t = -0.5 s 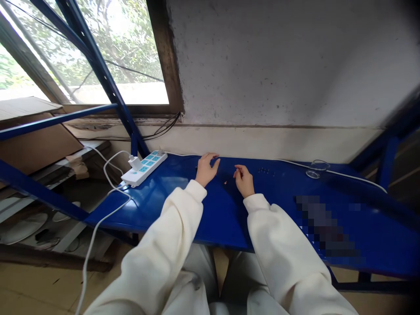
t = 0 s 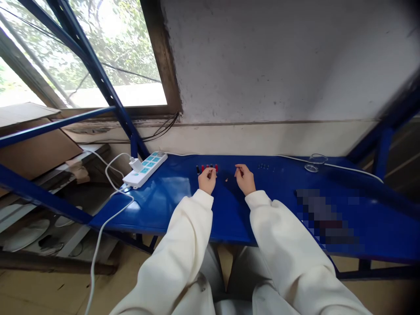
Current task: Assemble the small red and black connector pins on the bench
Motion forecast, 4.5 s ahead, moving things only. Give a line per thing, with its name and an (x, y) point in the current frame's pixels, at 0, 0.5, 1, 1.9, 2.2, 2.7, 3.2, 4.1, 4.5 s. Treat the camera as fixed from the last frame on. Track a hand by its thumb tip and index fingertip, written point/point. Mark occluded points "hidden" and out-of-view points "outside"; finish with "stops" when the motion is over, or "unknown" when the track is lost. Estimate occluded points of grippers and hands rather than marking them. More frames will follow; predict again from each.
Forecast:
red connector: (216, 166) (216, 166) (221, 168) (230, 171) (230, 172) (224, 169) (225, 173) (238, 162) (241, 158)
left hand: (214, 170)/(216, 170) (216, 171)/(217, 172) (219, 173)/(214, 159) (228, 170)/(229, 170) (227, 169)/(227, 174) (221, 166)/(222, 172) (224, 167)/(225, 174) (226, 171)/(229, 174) (230, 175)/(233, 179)
right hand: (238, 169)/(235, 166) (238, 169)/(234, 167) (237, 170)/(234, 167) (237, 167)/(235, 176) (236, 167)/(236, 177) (242, 164)/(241, 175) (225, 176)/(227, 177) (236, 166)/(238, 167) (240, 163)/(241, 162)

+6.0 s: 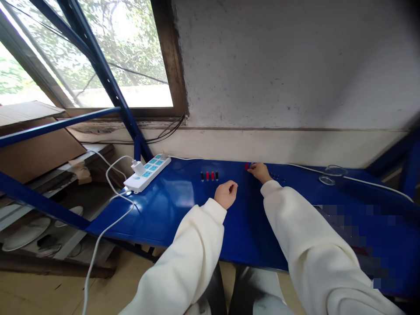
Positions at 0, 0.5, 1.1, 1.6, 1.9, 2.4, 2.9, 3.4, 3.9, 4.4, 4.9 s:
black connector: (217, 176) (221, 177) (225, 179) (237, 180) (237, 180) (234, 178) (234, 179) (230, 179) (232, 180) (241, 178) (249, 171)
left hand: (236, 185)/(238, 187) (222, 181)/(214, 168) (222, 177)/(225, 175) (233, 178)/(233, 177) (232, 178)/(232, 176) (229, 176)/(229, 175) (229, 175)/(230, 176) (227, 174)/(227, 177) (229, 175)/(229, 177) (233, 180)/(234, 181) (239, 186)/(239, 188)

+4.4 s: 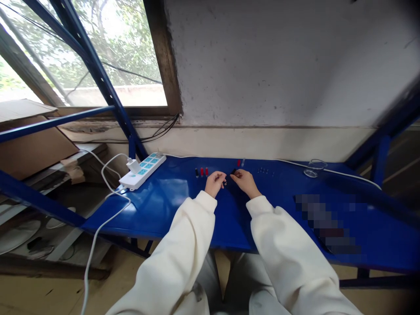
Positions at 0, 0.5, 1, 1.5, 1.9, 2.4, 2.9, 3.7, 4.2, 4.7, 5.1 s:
black connector: (233, 172) (240, 166) stops
red connector: (207, 171) (207, 171) (207, 171) (207, 171) (207, 171) (207, 171) (211, 172) (218, 173) (227, 173) stops
left hand: (226, 174)/(226, 176) (231, 180)/(231, 182) (232, 181)/(232, 183) (232, 181)/(232, 184) (232, 181)/(232, 184) (227, 182)/(228, 180) (213, 174)/(205, 164) (216, 170)/(219, 171) (224, 171)/(226, 172) stops
right hand: (231, 175)/(234, 178) (240, 170)/(242, 171) (239, 168)/(240, 169) (238, 169)/(241, 170) (243, 170)/(244, 170) (241, 168)/(243, 170) (242, 170)/(245, 169) (232, 173)/(231, 177) stops

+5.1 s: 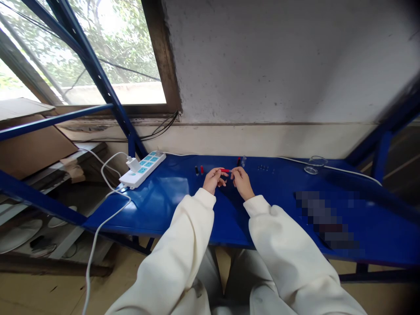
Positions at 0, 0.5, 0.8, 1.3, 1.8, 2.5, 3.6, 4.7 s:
red connector: (226, 171) (219, 169) (223, 172) (224, 175) (222, 174) (224, 173) (238, 164) (238, 165)
clear plastic sleeve: hidden (230, 168) (224, 169) (223, 167) hidden hidden (242, 162) (244, 164)
left hand: (223, 169)/(224, 170) (215, 165)/(217, 171) (221, 167)/(222, 172) (224, 169)/(224, 171) (221, 168)/(222, 172) (222, 170)/(222, 170) (226, 178)/(229, 176) (214, 171)/(210, 161)

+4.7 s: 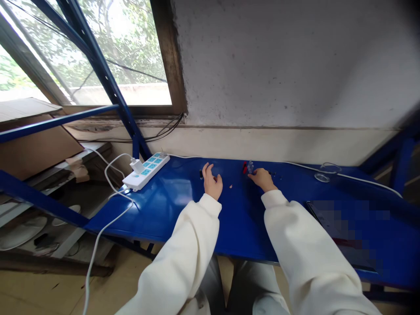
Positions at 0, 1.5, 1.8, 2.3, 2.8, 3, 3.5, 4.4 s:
red connector: hidden (232, 177) (233, 177) (226, 173) (227, 180) (226, 183) (228, 184) (240, 178)
clear plastic sleeve: hidden hidden hidden (237, 175) (228, 176) (227, 175) (229, 177) hidden
left hand: (218, 176)/(215, 165) (230, 176)/(230, 172) (230, 174)/(230, 178) (221, 170)/(223, 177) (225, 172)/(226, 179) (227, 173)/(228, 178) (229, 175)/(230, 178) (230, 177)/(232, 177)
right hand: (249, 175)/(252, 175) (238, 175)/(238, 184) (239, 175)/(239, 185) (244, 173)/(242, 183) (231, 179)/(231, 185) (228, 183)/(230, 189) (228, 183)/(228, 189) (237, 180)/(238, 181)

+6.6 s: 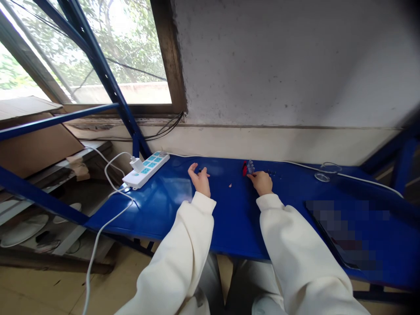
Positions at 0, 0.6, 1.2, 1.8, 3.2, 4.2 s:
black connector: (199, 172) (203, 172) (230, 174) (229, 174) (222, 177) (216, 174)
left hand: (205, 168)/(197, 163) (210, 168)/(203, 168) (226, 174)/(228, 170) (226, 173)/(227, 170) (220, 170)/(220, 181) (214, 169)/(215, 179)
right hand: (248, 175)/(251, 176) (247, 176)/(250, 180) (235, 175)/(234, 180) (234, 176)/(233, 178) (230, 178)/(230, 182) (230, 179)/(229, 177)

